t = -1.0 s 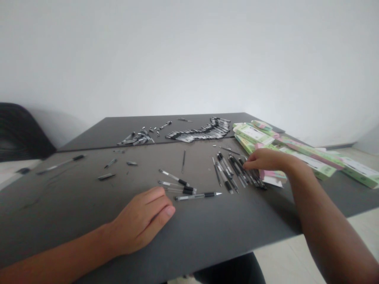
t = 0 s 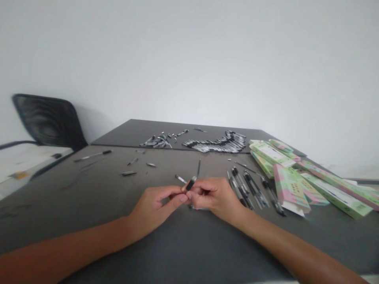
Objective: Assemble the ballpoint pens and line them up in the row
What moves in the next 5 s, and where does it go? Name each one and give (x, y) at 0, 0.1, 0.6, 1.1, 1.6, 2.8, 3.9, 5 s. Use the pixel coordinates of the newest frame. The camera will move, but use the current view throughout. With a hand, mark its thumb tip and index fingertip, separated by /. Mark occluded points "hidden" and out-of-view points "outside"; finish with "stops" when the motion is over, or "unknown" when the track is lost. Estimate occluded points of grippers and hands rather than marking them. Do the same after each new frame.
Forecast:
clear pen barrel with black grip: (189, 188) (188, 186) (182, 183) (181, 183) (185, 188) (193, 195) (190, 194) (189, 193)
thin black ink refill: (246, 167) (246, 167) (246, 167) (250, 161) (222, 155) (226, 164) hidden hidden
left hand: (185, 196)/(190, 197) (184, 195)/(188, 200) (181, 188)/(183, 195) (180, 188)/(182, 195) (182, 193)/(184, 201) (187, 202)/(190, 205) (186, 200)/(188, 205) (184, 200)/(187, 204)
right hand: (186, 197)/(190, 201) (197, 184)/(195, 181) (254, 170)/(254, 171) (251, 163)/(251, 165) (221, 157)/(215, 153) (218, 170)/(214, 167) (245, 143)/(242, 135) (245, 163)/(244, 163)

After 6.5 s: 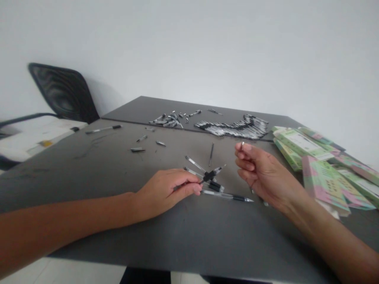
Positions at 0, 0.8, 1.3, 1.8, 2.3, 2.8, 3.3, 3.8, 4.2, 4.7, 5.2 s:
small silver pen tip: (242, 146) (225, 163) (225, 162) (225, 168) (226, 168) (224, 170) (222, 171) hidden hidden hidden hidden
left hand: (199, 187)/(201, 191) (199, 190)/(201, 191) (198, 190)/(200, 191) (197, 190)/(199, 191) (199, 192)/(199, 192) (199, 192)/(199, 194) (199, 192)/(199, 195) (201, 193)/(200, 195) (201, 190)/(201, 198) (202, 192)/(202, 200) (201, 193)/(202, 202)
right hand: (239, 143)/(236, 150) (229, 159)/(222, 160) (231, 161)/(223, 158) (229, 165)/(218, 162) (230, 167)/(221, 163) (226, 168)/(219, 165) (221, 172)/(219, 168) (213, 180)/(219, 176) (214, 169)/(210, 165) (211, 176)/(209, 167) (212, 177)/(207, 163)

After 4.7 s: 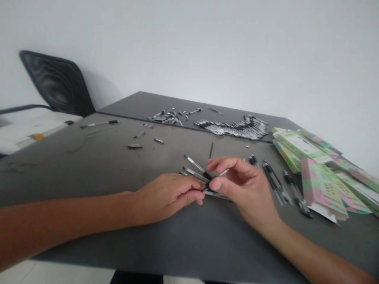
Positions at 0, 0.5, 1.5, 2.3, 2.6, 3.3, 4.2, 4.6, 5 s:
clear pen barrel with black grip: (207, 187) (205, 186) (203, 185) (203, 184) (202, 181) (192, 169) (178, 163) (174, 158) (171, 154)
left hand: (201, 192)/(201, 201) (200, 194)/(200, 203) (202, 193)/(201, 202) (201, 194)/(199, 204) (201, 191)/(199, 202) (193, 176)/(196, 180) (177, 169)/(176, 176) (175, 166)/(173, 169) (172, 161)/(167, 165)
right hand: (212, 177)/(211, 168) (214, 178)/(208, 163) (210, 171)/(202, 164) (211, 171)/(201, 166) (240, 141)/(238, 128) (266, 151)/(267, 147) (277, 161)/(278, 161) (287, 170)/(284, 167) (285, 169)/(280, 162)

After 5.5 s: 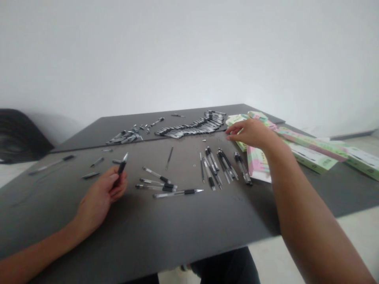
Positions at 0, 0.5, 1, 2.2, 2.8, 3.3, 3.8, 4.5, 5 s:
clear pen barrel with black grip: (120, 171) (121, 171) (119, 168) (127, 173) (128, 197) (122, 201) (114, 189) (125, 184) (126, 185)
clear pen cap with black clip: (116, 162) (116, 162) (116, 162) (116, 162) (116, 162) (120, 156) (127, 149) (130, 157) (133, 156)
left hand: (123, 176)/(120, 182) (125, 176)/(123, 184) (122, 171)/(121, 179) (124, 177)/(124, 188) (123, 207)/(124, 209) (114, 213)/(121, 210) (111, 195)/(109, 207) (121, 191)/(125, 203) (121, 193)/(123, 204)
right hand: (229, 138)/(227, 134) (230, 131)/(231, 129) (214, 136)/(217, 133) (180, 185)/(185, 182) (117, 159)/(119, 155) (116, 162)/(118, 162) (113, 144)/(122, 143) (124, 147)/(129, 146) (127, 146)/(132, 143)

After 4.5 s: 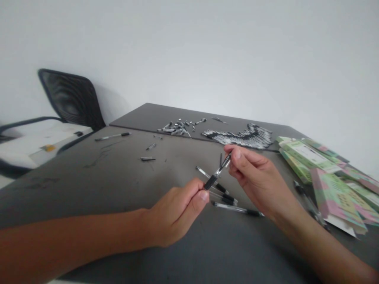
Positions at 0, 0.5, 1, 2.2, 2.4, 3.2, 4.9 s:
clear pen barrel with black grip: (207, 186) (208, 188) (207, 188) (203, 178) (203, 178) (204, 176) (265, 127)
clear pen cap with black clip: (225, 162) (225, 161) (227, 162) (214, 163) (214, 163) (212, 159) hidden
left hand: (207, 194)/(204, 207) (208, 197)/(204, 208) (207, 196)/(205, 208) (203, 185)/(200, 198) (203, 185)/(199, 199) (201, 182)/(200, 203) unknown
right hand: (232, 151)/(222, 149) (232, 151)/(223, 146) (232, 153)/(225, 147) (216, 167)/(208, 149) (215, 168)/(207, 149) (206, 184)/(195, 179) (261, 127)/(262, 125)

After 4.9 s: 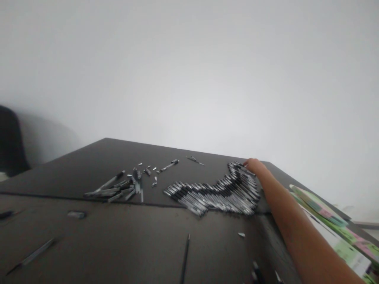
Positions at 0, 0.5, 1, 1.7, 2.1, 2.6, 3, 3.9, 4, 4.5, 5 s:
right hand: (242, 167)/(243, 164) (245, 164)/(246, 160) (274, 205)/(265, 183) outside outside outside outside outside outside outside outside

